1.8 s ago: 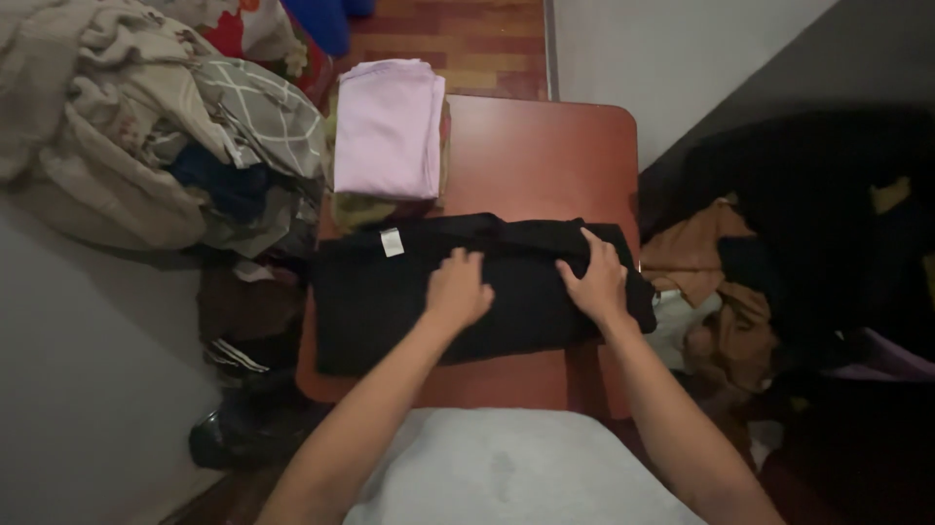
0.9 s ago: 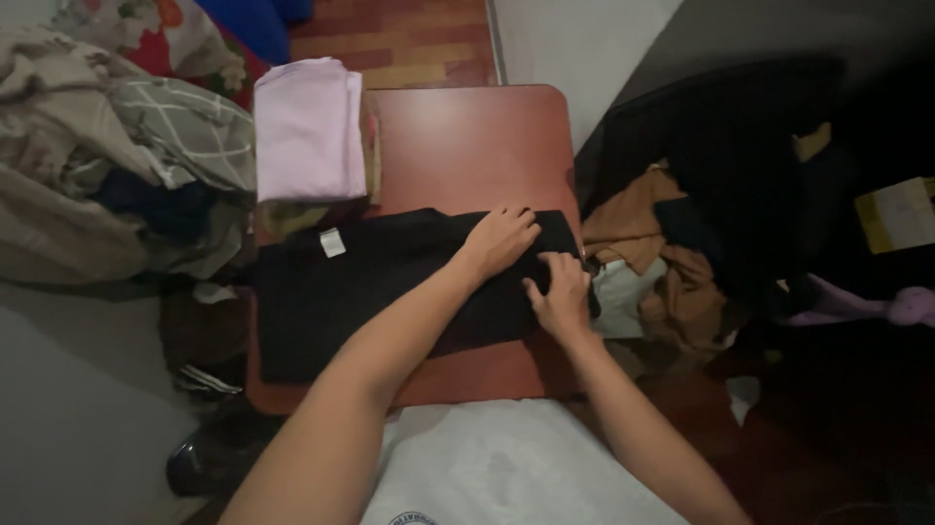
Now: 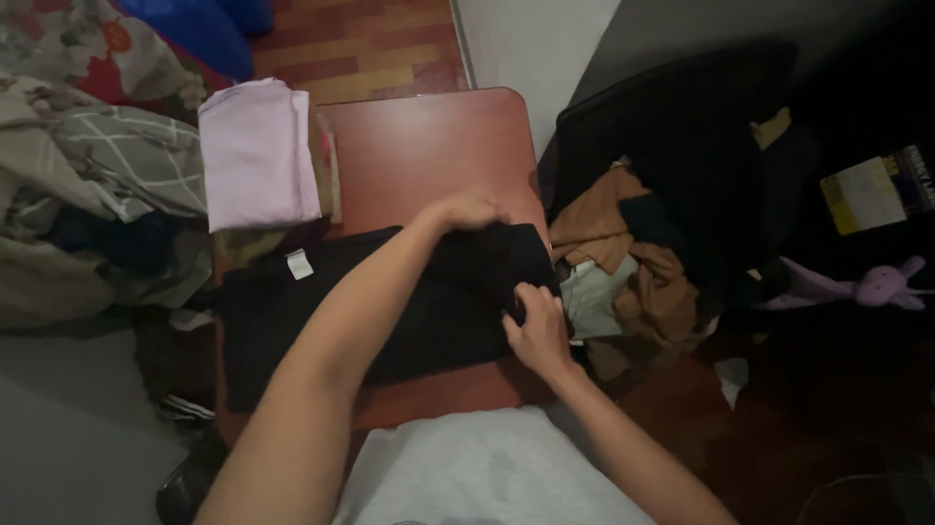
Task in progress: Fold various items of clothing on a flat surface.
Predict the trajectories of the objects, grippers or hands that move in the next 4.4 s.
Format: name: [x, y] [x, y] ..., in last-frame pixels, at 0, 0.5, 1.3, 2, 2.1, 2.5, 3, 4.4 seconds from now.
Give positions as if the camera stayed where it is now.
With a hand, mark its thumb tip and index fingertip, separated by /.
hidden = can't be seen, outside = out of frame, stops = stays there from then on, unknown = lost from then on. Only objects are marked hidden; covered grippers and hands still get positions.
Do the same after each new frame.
left hand: [507, 229]/[494, 225] [472, 177]/[466, 195] [481, 248]/[482, 224] [409, 352]/[395, 310] [404, 356]/[391, 317] [402, 361]/[399, 323] [404, 355]/[396, 319] [378, 311]/[355, 296]
right hand: [508, 318]/[516, 301] [535, 289]/[550, 291] [571, 281]/[582, 273] [509, 326]/[508, 297] [524, 311]/[531, 284] [524, 282]/[561, 240] [524, 285]/[539, 262] [367, 316]/[373, 291]

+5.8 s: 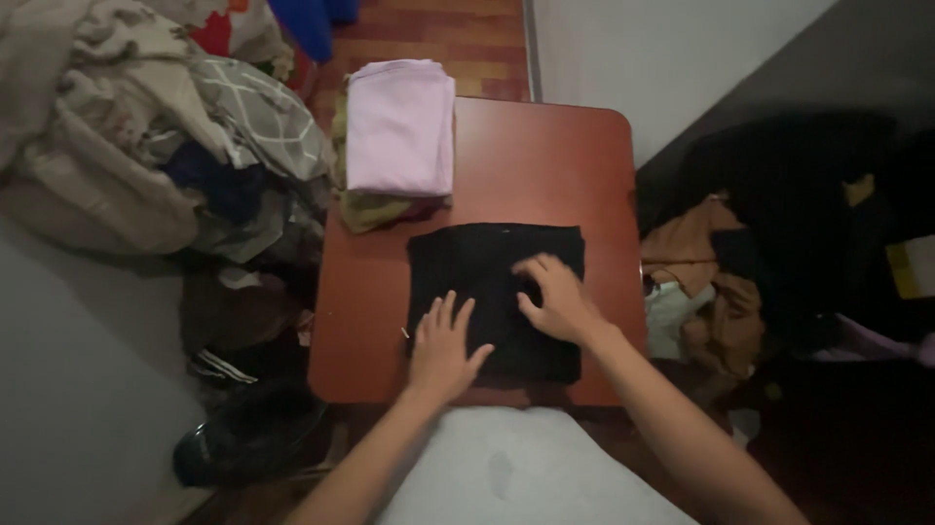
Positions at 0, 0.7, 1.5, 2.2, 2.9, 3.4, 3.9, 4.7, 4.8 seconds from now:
large black garment: [495, 300] [541, 294] [586, 177] [599, 131] [606, 147] [619, 147] [613, 138] [619, 151] [619, 151]
left hand: [488, 346]/[465, 298] [472, 309]/[452, 317] [539, 225]/[507, 195] [541, 168]/[520, 146] [545, 188]/[525, 175] [563, 190]/[540, 178] [556, 209]/[541, 187] [638, 272]/[640, 270] [658, 280]/[660, 279]
right hand: [519, 302]/[515, 280] [573, 329]/[592, 296] [575, 237]/[604, 206] [591, 214]/[625, 184] [608, 277]/[637, 259] [611, 275]/[638, 253] [604, 227]/[653, 197] [800, 274]/[821, 265] [813, 274]/[842, 266]

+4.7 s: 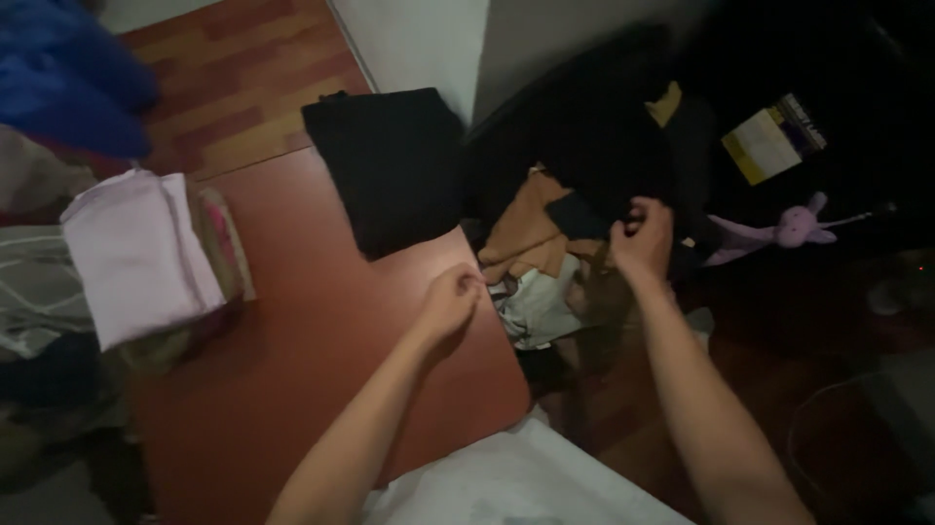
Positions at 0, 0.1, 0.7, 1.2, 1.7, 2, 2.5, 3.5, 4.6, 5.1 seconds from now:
small black strappy garment: [596, 153] [596, 153] [617, 165] [506, 303] [380, 356] [371, 374] [383, 363] [353, 368] [362, 367] [384, 386]
left hand: [472, 282]/[476, 278] [491, 283]/[494, 280] [525, 250]/[526, 253] [474, 295]/[464, 299] [310, 407]/[305, 410] [329, 417]/[300, 412] [332, 412]/[325, 409] [204, 425]/[181, 423] [244, 431]/[231, 423] [242, 469]/[232, 456]
right hand: [619, 218]/[634, 202] [629, 214]/[650, 195] [619, 178]/[632, 159] [470, 382]/[468, 354] [450, 439]/[432, 393] [435, 440]/[429, 414] [424, 358]/[433, 310] [501, 292]/[501, 299] [482, 301]/[487, 281] [500, 321]/[506, 309]

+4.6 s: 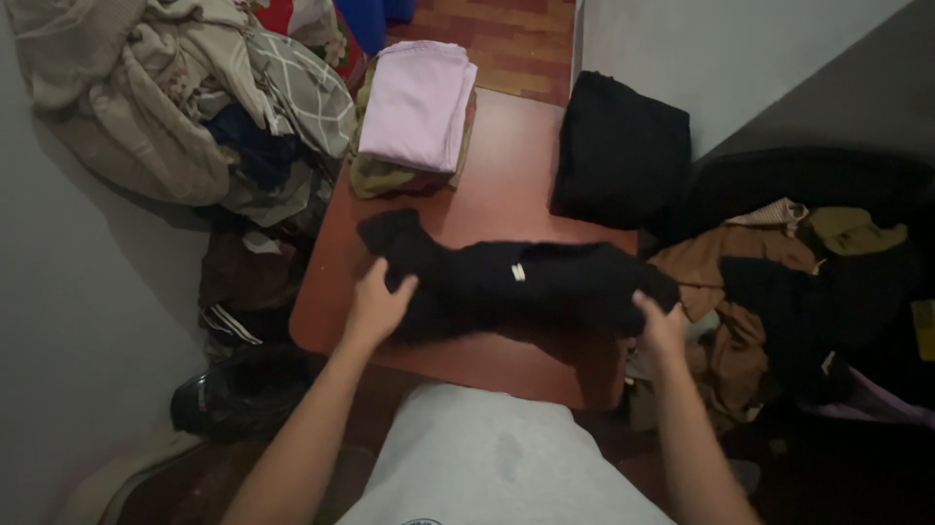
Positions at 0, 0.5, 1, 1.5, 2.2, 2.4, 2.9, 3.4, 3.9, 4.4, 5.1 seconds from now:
small black strappy garment: [508, 286] [505, 315] [508, 306] [530, 292] [496, 286] [495, 287] [497, 281] [498, 283] [496, 287] [493, 279] [489, 277]
left hand: [409, 272]/[395, 263] [376, 303]/[372, 290] [454, 306]/[445, 272] [482, 324]/[494, 301] [475, 304]/[470, 292] [499, 308]/[483, 286] [495, 306]/[494, 300] [442, 313]/[434, 323] [455, 364]/[451, 333] [444, 373]/[448, 336] [424, 320]/[434, 307]
right hand: [642, 292]/[644, 283] [630, 324]/[629, 321] [638, 296]/[627, 288] [626, 295]/[639, 274] [500, 350]/[497, 331] [533, 314]/[549, 304] [508, 284]/[515, 292] [493, 315]/[499, 296] [549, 369]/[546, 336] [551, 342]/[552, 330] [550, 336]/[554, 324]

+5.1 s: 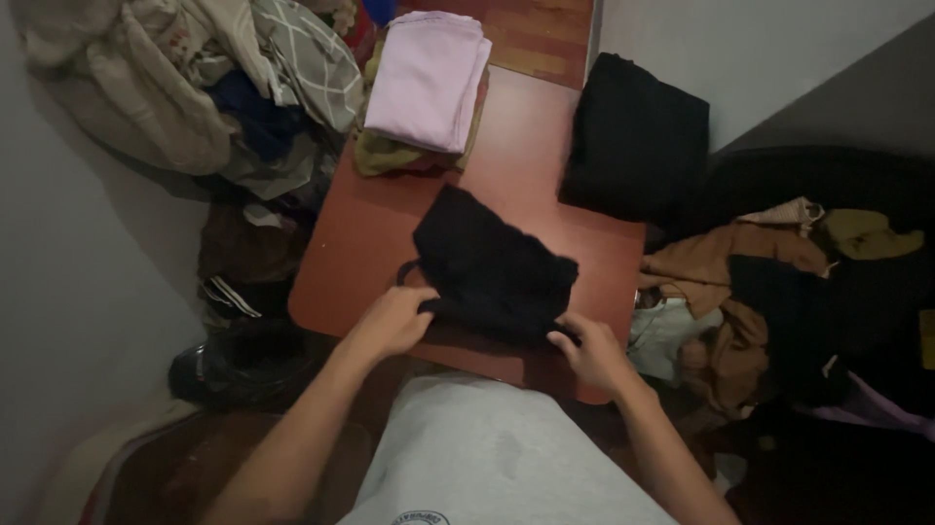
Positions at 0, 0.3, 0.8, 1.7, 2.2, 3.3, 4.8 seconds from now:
left hand: [423, 314]/[434, 300] [420, 281]/[425, 271] [495, 193]/[482, 166] [468, 231]/[482, 222] [478, 302]/[490, 275] [470, 277]/[460, 273] [476, 245]/[462, 240]
right hand: [551, 334]/[556, 322] [565, 306]/[570, 294] [551, 299]/[569, 282] [551, 292]/[571, 288] [537, 322]/[554, 308] [536, 277]/[530, 247] [525, 266]/[536, 278]

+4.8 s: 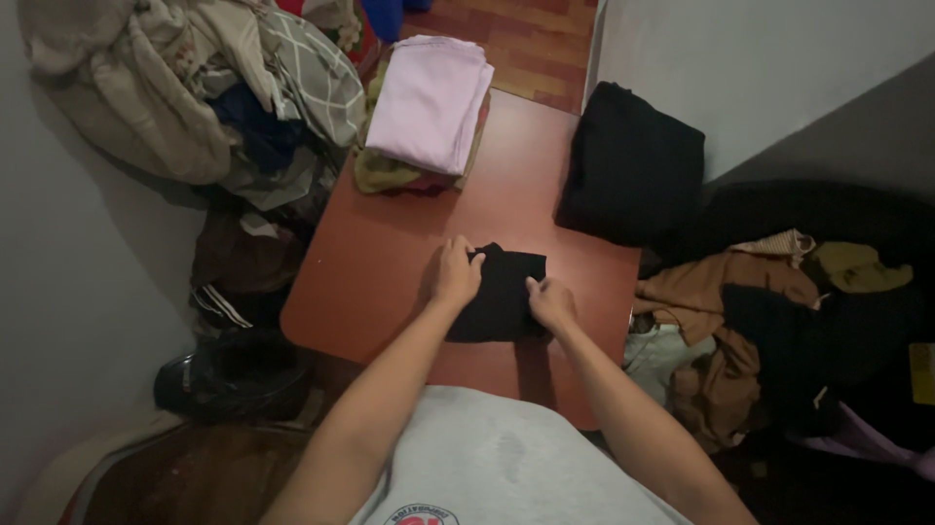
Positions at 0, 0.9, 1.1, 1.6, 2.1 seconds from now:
small black strappy garment: [497, 293] [469, 284] [435, 227] [439, 104] [446, 109]
left hand: [482, 255]/[469, 250] [434, 288]/[421, 280] [398, 243]/[380, 228] [401, 107]/[372, 75] [408, 123]/[397, 127]
right hand: [530, 278]/[539, 291] [491, 292]/[502, 278] [464, 247]/[474, 227] [464, 134]/[485, 125] [470, 131]/[484, 123]

